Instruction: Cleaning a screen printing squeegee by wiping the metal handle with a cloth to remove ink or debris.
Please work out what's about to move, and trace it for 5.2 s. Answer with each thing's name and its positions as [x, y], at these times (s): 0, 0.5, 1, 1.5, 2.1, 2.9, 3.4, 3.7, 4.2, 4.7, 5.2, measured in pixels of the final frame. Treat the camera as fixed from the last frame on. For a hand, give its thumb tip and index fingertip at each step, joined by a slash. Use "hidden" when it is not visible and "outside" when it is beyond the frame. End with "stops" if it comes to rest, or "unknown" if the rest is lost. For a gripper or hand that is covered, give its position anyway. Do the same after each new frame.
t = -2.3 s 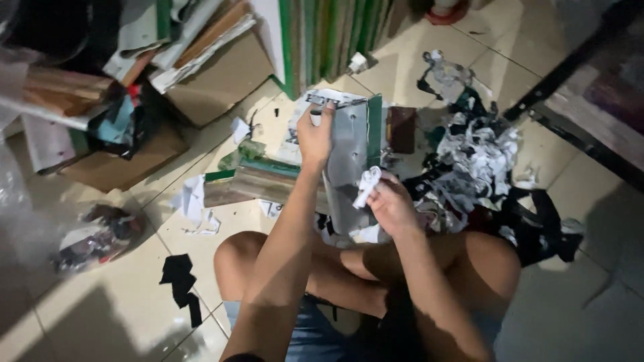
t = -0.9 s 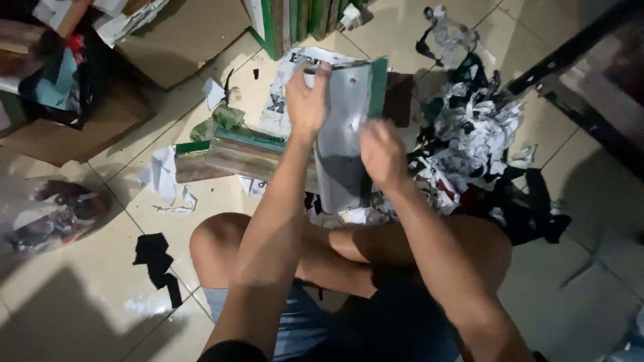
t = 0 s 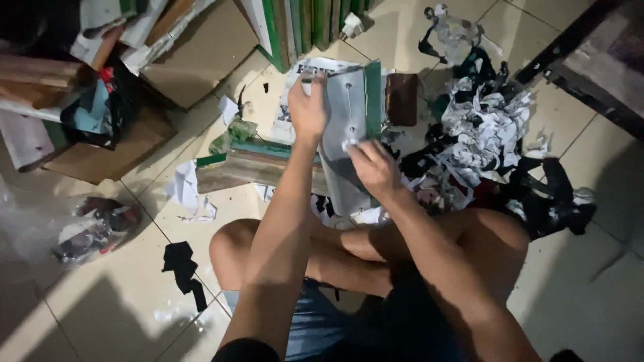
metal squeegee with green blade: [350, 136] [350, 132] [344, 135] [338, 140] [339, 128] [339, 120] [340, 124] [347, 123] [328, 126] [334, 129] [322, 127]
small white cloth: [350, 145] [354, 133] [354, 148] [337, 164] [342, 162] [332, 164] [335, 203] [325, 162] [350, 207] [382, 189] [412, 183]
left hand: [321, 77]/[322, 90] [321, 75]/[321, 84] [309, 74]/[313, 77] [300, 78]/[304, 78] [302, 69]/[295, 70] [301, 73]/[306, 71] [307, 73]/[314, 80] [307, 74]/[306, 73] [282, 78]/[283, 76] [310, 105]/[299, 93] [339, 154]/[320, 139]
right hand: [352, 151]/[347, 148] [357, 140]/[351, 138] [359, 154]/[355, 150] [336, 161]/[337, 165] [342, 170]/[340, 163] [338, 175]/[337, 177] [344, 212]/[335, 210] [333, 166]/[330, 170] [351, 216]/[349, 212] [387, 184]/[387, 181] [419, 179]/[421, 179]

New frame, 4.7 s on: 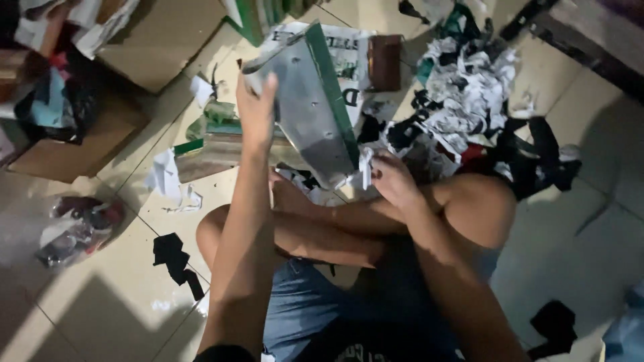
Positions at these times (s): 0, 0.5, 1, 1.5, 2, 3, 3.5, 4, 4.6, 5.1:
metal squeegee with green blade: [310, 107] [297, 106] [304, 154] [301, 149] [305, 152] [308, 149] [309, 150] [298, 146] stops
small white cloth: [366, 166] [396, 157] [386, 161] [384, 155] [331, 172] [319, 160] [320, 165] [335, 184] [340, 216] [345, 236]
left hand: [281, 82]/[268, 70] [318, 134]/[297, 118] [277, 137]/[276, 142] [292, 140]/[284, 140] [294, 142]/[287, 140] [293, 145]/[293, 143] [295, 145]/[295, 143] [288, 139]/[287, 140] [290, 143]/[289, 142] [284, 145]/[284, 142]
right hand: [371, 160]/[370, 157] [402, 152]/[405, 153] [391, 153]/[392, 151] [387, 154]/[393, 151] [338, 175]/[337, 171] [322, 168]/[318, 168] [325, 169]/[324, 177] [334, 196]/[333, 193] [345, 229]/[339, 220] [351, 241]/[345, 232]

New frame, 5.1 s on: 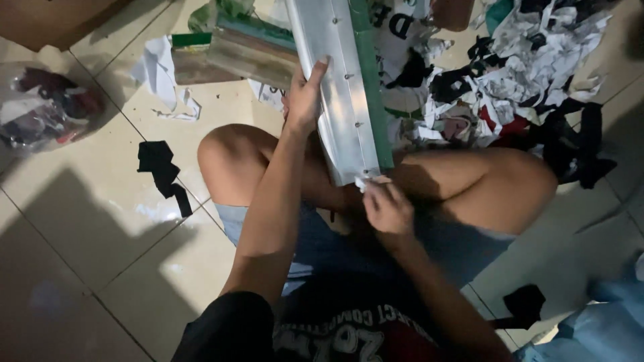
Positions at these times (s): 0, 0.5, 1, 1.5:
small white cloth: [365, 183] [353, 178] [337, 186] [335, 181]
left hand: [324, 60]/[318, 56] [322, 63]/[317, 59] [332, 64]/[335, 66] [334, 65]/[331, 63]
right hand: [370, 190]/[366, 179] [355, 188]/[354, 179] [347, 188]/[337, 186] [345, 187]/[334, 186]

